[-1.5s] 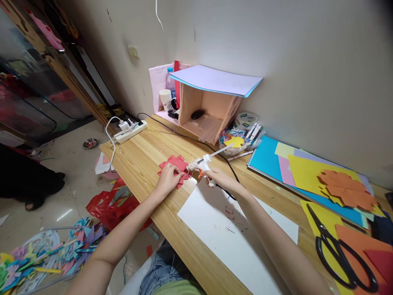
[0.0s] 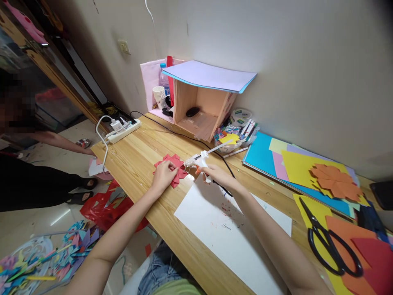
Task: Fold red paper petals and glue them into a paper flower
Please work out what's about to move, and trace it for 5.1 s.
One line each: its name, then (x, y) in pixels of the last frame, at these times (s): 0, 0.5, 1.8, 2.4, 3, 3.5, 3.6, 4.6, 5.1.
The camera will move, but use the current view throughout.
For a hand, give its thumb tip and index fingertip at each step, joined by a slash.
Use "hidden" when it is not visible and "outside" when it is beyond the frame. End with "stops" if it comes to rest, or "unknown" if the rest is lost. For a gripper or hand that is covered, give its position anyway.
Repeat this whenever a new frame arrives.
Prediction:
red paper flower: (171, 170) (171, 169) (251, 194) (259, 195) (258, 193) (256, 192) (256, 192) (259, 194) (259, 196)
white hot glue gun: (198, 161) (200, 156) (186, 144) stops
left hand: (177, 168)/(176, 170) (170, 164)/(161, 156) (256, 188)/(248, 180) (262, 188)/(254, 181) (262, 187)/(255, 180) (260, 185)/(253, 179) (260, 185)/(253, 179) (261, 185)/(254, 182) (260, 184)/(257, 186)
right hand: (200, 169)/(197, 174) (201, 165)/(198, 170) (265, 193)/(256, 189) (279, 196)/(270, 200) (279, 194)/(271, 196) (287, 194)/(285, 194) (289, 194)/(284, 192) (272, 198)/(273, 202) (267, 199)/(271, 203)

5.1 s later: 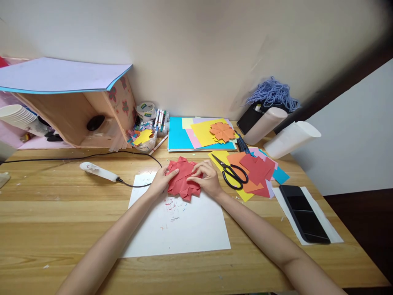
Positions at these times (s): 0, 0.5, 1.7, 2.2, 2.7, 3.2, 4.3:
right hand: (189, 177)/(193, 178) (193, 172)/(190, 173) (198, 166)/(199, 163) (202, 160)/(200, 159) (148, 124)/(138, 124) (138, 130)/(138, 130) (176, 142)/(174, 135)

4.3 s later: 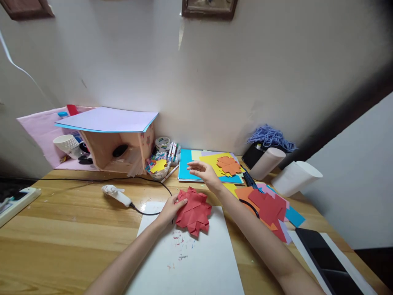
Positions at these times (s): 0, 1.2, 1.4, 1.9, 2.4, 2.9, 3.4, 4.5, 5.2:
red paper flower: (193, 211) (188, 193) (189, 194) (199, 176) (181, 182) (185, 187) (189, 194) (206, 215) (203, 215)
left hand: (188, 199)/(190, 200) (180, 185)/(181, 182) (182, 187)/(182, 183) (167, 176)/(174, 178) (177, 185)/(180, 183) (181, 189)/(183, 185) (173, 183)/(176, 184) (172, 184)/(170, 180) (179, 186)/(184, 187)
right hand: (190, 172)/(188, 166) (201, 182)/(198, 182) (197, 187)/(193, 184) (204, 179)/(204, 177) (192, 198)/(184, 199) (195, 185)/(191, 177) (198, 193)/(198, 189) (210, 211)/(209, 201) (187, 190)/(183, 189)

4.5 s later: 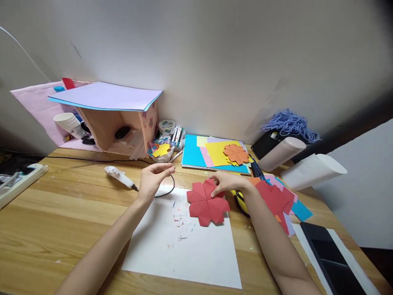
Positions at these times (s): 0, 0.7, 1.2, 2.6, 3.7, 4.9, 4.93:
red paper flower: (208, 202) (205, 203) (205, 203) (205, 203) (201, 191) (186, 171) (186, 171)
left hand: (174, 169)/(172, 165) (181, 172)/(186, 173) (180, 170)/(186, 173) (187, 178)/(194, 188) (201, 189)/(194, 183) (185, 174)/(180, 170) (185, 173)/(180, 170)
right hand: (212, 198)/(211, 188) (189, 177)/(185, 176) (192, 173)/(190, 176) (197, 166)/(193, 174) (203, 178)/(205, 170) (198, 179)/(196, 171) (198, 179)/(196, 171)

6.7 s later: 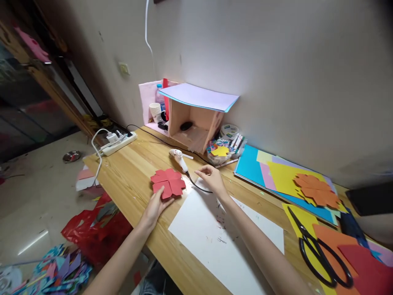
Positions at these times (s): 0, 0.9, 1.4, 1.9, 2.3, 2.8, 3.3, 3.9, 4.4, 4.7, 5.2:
red paper flower: (168, 183) (172, 184) (171, 185) (171, 186) (171, 185) (172, 185) (172, 186) (173, 185) (173, 186) (176, 185) (179, 187)
white hot glue gun: (179, 159) (192, 162) (184, 174) (181, 176) (181, 175) (184, 175) (186, 174) (193, 170) (196, 167) stops
left hand: (165, 186)/(171, 186) (167, 184)/(166, 186) (162, 181)/(163, 183) (163, 182)/(165, 184) (164, 182)/(166, 184) (165, 183)/(166, 184) (168, 182)/(166, 185) (169, 181)/(165, 183) (165, 177)/(161, 176) (166, 182)/(162, 180) (169, 186)/(173, 186)
right hand: (196, 171)/(198, 173) (190, 173)/(188, 172) (187, 181)/(187, 189) (183, 184)/(183, 189) (183, 184)/(182, 188) (186, 184)/(185, 189) (186, 183)/(187, 190) (193, 176)/(192, 184) (195, 174)/(195, 180) (195, 173)/(196, 181) (195, 173)/(198, 181)

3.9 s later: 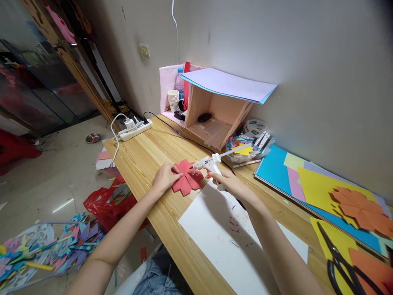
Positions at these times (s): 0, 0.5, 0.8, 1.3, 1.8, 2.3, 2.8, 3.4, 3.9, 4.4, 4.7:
red paper flower: (186, 177) (186, 178) (189, 178) (192, 180) stops
white hot glue gun: (211, 165) (215, 162) (214, 162) (215, 162) (216, 162) (218, 160) (220, 160) (220, 163) (210, 167) stops
left hand: (182, 173)/(178, 174) (178, 168)/(174, 166) (179, 174)/(175, 170) (182, 177)/(186, 178) (186, 177)/(186, 177) (191, 175)/(191, 176) (190, 176)/(193, 177) (190, 172)/(191, 173) stops
right hand: (210, 172)/(208, 179) (214, 170)/(212, 176) (213, 169)/(213, 177) (214, 169)/(215, 178) (213, 169)/(219, 179) (216, 168)/(214, 174) (218, 168)/(217, 176) (220, 172)/(218, 177) (210, 177)/(212, 186) stops

